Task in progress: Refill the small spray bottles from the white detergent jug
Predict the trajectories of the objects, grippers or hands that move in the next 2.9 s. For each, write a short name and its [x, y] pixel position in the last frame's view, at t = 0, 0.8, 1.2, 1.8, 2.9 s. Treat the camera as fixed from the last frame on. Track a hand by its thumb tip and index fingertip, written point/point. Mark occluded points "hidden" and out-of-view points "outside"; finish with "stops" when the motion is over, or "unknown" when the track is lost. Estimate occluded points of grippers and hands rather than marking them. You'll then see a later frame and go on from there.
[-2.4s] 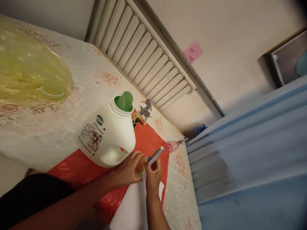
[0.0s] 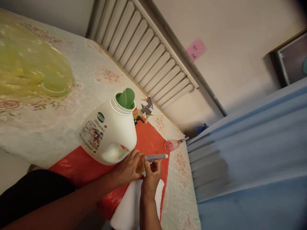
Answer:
left hand: [141, 172]/[146, 157] [147, 164]/[150, 161] [148, 164]/[150, 161] [146, 163]/[148, 161] [145, 167]/[149, 160]
right hand: [147, 161]/[150, 160] [152, 168]/[155, 166] [154, 162]/[154, 157] [150, 164]/[150, 165] [148, 166]/[148, 159]

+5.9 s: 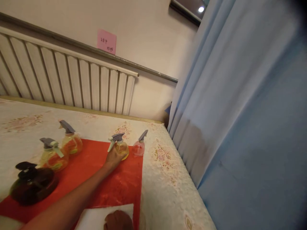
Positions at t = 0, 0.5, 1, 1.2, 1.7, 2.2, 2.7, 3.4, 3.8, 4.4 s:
left hand: [126, 151]/[120, 143] [130, 147]/[125, 141] [120, 162]/[120, 158] [106, 195]/[108, 187] outside/[104, 223] outside/[103, 226] outside unknown

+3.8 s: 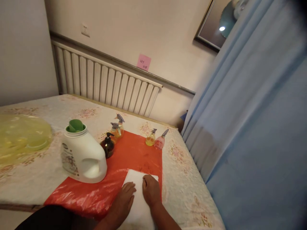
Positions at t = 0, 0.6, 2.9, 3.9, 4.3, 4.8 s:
dark brown bottle: [108, 148] [108, 148] [113, 149] [131, 165] stops
black pump head with tube: [109, 136] [109, 136] [120, 141] [143, 152] [146, 151] [155, 151]
left hand: [132, 195]/[137, 190] [132, 178]/[136, 177] [129, 169]/[130, 170] [119, 160]/[131, 162] stops
right hand: [147, 181]/[143, 181] [145, 179]/[142, 181] [114, 145]/[116, 141] [137, 155]/[139, 152] [142, 151]/[147, 147] [153, 150]/[156, 149]

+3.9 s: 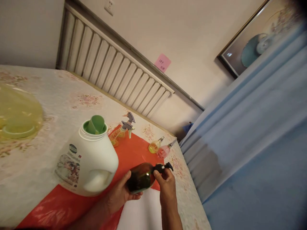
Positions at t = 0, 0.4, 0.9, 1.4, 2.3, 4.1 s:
dark brown bottle: [141, 178] [140, 177] [139, 176] [141, 177] [138, 171] [144, 175]
black pump head with tube: [164, 167] [169, 167] [182, 170] [183, 172] [171, 178] hidden
left hand: [131, 171]/[143, 175] [131, 170]/[142, 173] [131, 170]/[141, 173] [132, 170]/[142, 175] [129, 168]/[138, 170] [137, 176]/[139, 168]
right hand: [155, 170]/[156, 166] [164, 167]/[166, 161] [179, 168]/[179, 167] [179, 171]/[181, 168] [171, 176]/[170, 175] [147, 174]/[150, 165]

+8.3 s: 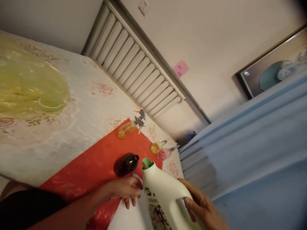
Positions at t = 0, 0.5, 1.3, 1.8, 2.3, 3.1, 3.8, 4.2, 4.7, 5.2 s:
white detergent jug with green spout: [168, 201] [169, 197] [169, 194] [170, 194] stops
right hand: [184, 196]/[176, 181] [178, 188]/[171, 175] [176, 183]/[169, 171] [175, 181]/[169, 170] [176, 180]/[170, 168] stops

